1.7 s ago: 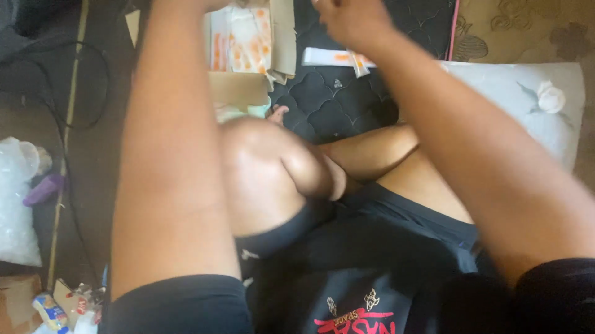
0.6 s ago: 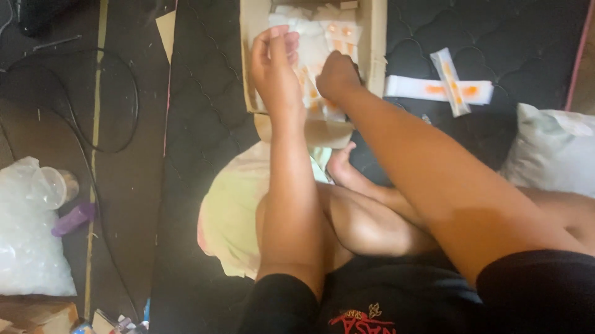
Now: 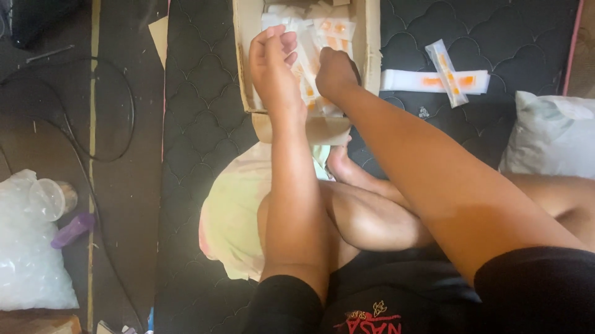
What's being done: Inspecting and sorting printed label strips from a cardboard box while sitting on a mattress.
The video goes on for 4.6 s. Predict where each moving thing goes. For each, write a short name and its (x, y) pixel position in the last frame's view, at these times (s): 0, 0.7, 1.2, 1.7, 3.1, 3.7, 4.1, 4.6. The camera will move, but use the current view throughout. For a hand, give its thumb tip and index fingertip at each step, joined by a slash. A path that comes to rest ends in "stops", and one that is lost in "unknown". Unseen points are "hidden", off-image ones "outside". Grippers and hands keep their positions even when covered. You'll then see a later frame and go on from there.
translucent label strip with orange print: hidden (401, 88) (425, 66) (439, 69) (418, 85) (404, 92) (401, 93) (398, 93)
left hand: (274, 39)/(282, 31) (373, 69)/(368, 81) (413, 74)/(401, 78) (414, 76)/(415, 77) (409, 70)/(413, 77) (396, 50)/(385, 75) (396, 48)/(388, 69) (394, 43)/(396, 60)
right hand: (332, 74)/(326, 70) (389, 79)/(390, 74) (423, 94)/(421, 99) (432, 79)/(429, 82) (423, 60)/(423, 65) (412, 145)/(406, 146) (410, 157)/(404, 157) (399, 150)/(398, 161)

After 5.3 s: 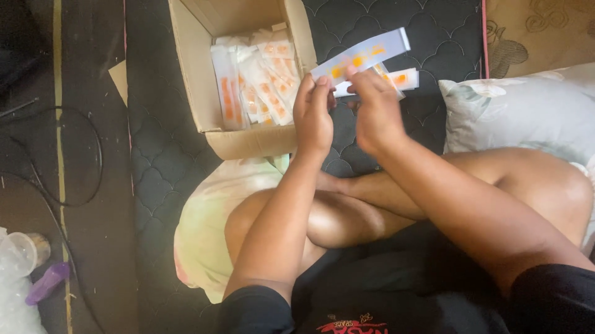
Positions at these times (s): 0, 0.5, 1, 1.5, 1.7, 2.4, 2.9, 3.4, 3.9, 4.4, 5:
translucent label strip with orange print: (360, 58) (364, 45) (357, 44) (346, 86) (357, 103) (338, 117) (337, 106) (370, 63) (366, 59) (374, 62) (371, 68)
left hand: (325, 74)/(332, 93) (300, 74)/(308, 90) (292, 72)/(293, 75) (326, 66)/(332, 71) (336, 71)/(339, 84) (310, 62)/(312, 72) (309, 56)/(327, 61) (336, 74)/(342, 73) (313, 79)/(313, 76) (316, 81)/(317, 77) (322, 86)/(329, 77)
right hand: (350, 67)/(342, 77) (418, 31)/(419, 43) (408, 32)/(406, 35) (373, 62)/(371, 51) (350, 68)/(355, 82) (347, 152)/(342, 160) (334, 139)/(325, 141) (357, 73)/(361, 95) (415, 40)/(419, 56) (438, 37)/(430, 33) (392, 86)/(376, 100)

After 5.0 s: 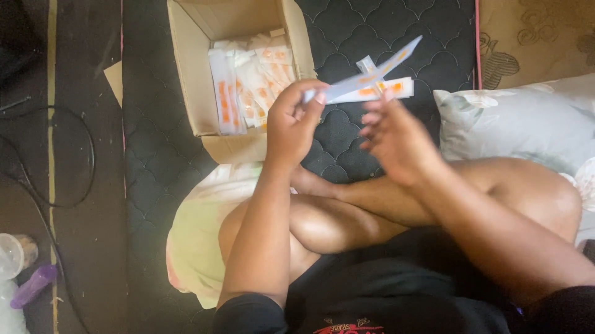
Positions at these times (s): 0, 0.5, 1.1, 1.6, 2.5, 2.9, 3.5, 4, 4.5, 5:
translucent label strip with orange print: (368, 78) (365, 94) (346, 86) (352, 84) (334, 108) (332, 117) (314, 121) (316, 125) (364, 94) (362, 84)
left hand: (320, 95)/(327, 86) (309, 108)/(316, 86) (296, 97)/(294, 90) (299, 91)/(297, 86) (321, 87)/(318, 82) (320, 89)/(314, 103) (294, 77)/(291, 91) (301, 75)/(306, 79) (338, 99)/(332, 113) (288, 98)/(290, 105)
right hand: (388, 96)/(372, 109) (337, 107)/(339, 113) (407, 86)/(409, 87) (416, 86)/(412, 85) (340, 102)/(334, 107) (339, 112)/(337, 122) (339, 177)/(342, 183) (321, 180)/(310, 182) (350, 105)/(345, 122) (409, 80)/(411, 90)

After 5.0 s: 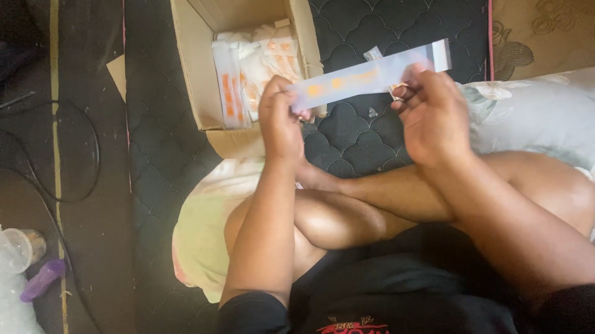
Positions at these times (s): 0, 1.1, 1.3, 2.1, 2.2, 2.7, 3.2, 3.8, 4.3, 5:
translucent label strip with orange print: (370, 77) (349, 86) (352, 131) (328, 142) (328, 143) (325, 131) (376, 99) (381, 88) (369, 89) (368, 99)
left hand: (294, 92)/(295, 100) (301, 84)/(299, 85) (341, 101)/(342, 107) (294, 81)/(294, 88) (295, 82)/(296, 87) (290, 67)/(312, 75) (309, 80)/(328, 91) (323, 111)/(327, 103) (311, 107)/(315, 101) (330, 112)/(321, 95)
right hand: (419, 72)/(421, 83) (404, 86)/(424, 53) (356, 105)/(353, 106) (347, 176)/(349, 192) (346, 179)/(349, 193) (339, 168)/(325, 169) (365, 116)/(358, 109) (408, 92)/(404, 87) (434, 77)/(429, 77) (346, 112)/(349, 120)

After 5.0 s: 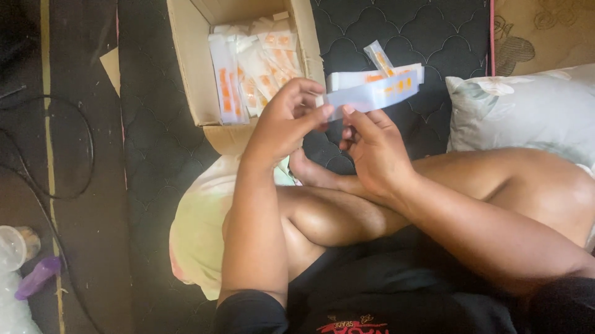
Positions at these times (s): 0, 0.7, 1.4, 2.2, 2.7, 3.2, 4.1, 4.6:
translucent label strip with orange print: (369, 96) (354, 87) (347, 127) (326, 127) (331, 126) (382, 83) (373, 98) (346, 130)
left hand: (331, 109)/(322, 91) (298, 104)/(297, 96) (346, 101)/(347, 104) (311, 64)/(306, 73) (312, 58)/(316, 80) (356, 104)/(352, 121) (300, 119)/(298, 126) (311, 98)/(313, 114)
right hand: (347, 109)/(350, 117) (426, 80)/(427, 78) (352, 111)/(352, 104) (349, 172)/(349, 187) (341, 187)/(326, 187) (360, 107)/(342, 110) (428, 87)/(428, 106) (394, 105)/(423, 74)

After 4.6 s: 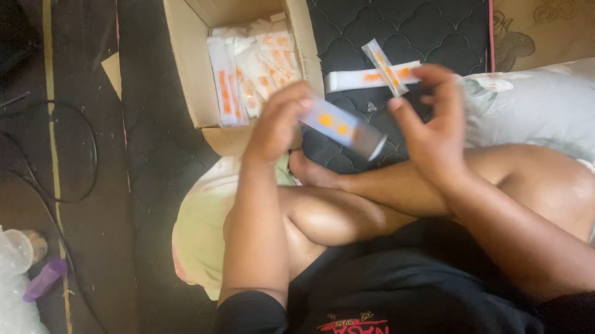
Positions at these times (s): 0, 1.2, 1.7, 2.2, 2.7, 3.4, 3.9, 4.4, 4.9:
translucent label strip with orange print: (342, 127) (325, 155) (323, 157) (334, 154) (402, 82) (370, 94) (372, 60) (375, 77) (374, 77)
small narrow packet with orange print: (385, 68) (385, 68) (385, 68) (385, 68) (385, 68) (385, 68) (385, 68) (385, 68) (397, 51)
left hand: (307, 96)/(309, 112) (308, 80)/(300, 95) (308, 81)/(302, 97) (314, 61)/(340, 92) (347, 108)/(344, 90) (296, 108)/(291, 108) (310, 75)/(305, 66) (364, 119)/(357, 88) (361, 120)/(352, 89)
right hand: (390, 101)/(418, 70) (340, 198)/(346, 213) (335, 201)/(340, 215) (324, 208)/(318, 208) (361, 102)/(360, 119) (434, 77)/(425, 83) (417, 52)/(422, 54) (406, 73)/(408, 76) (391, 91)/(423, 69)

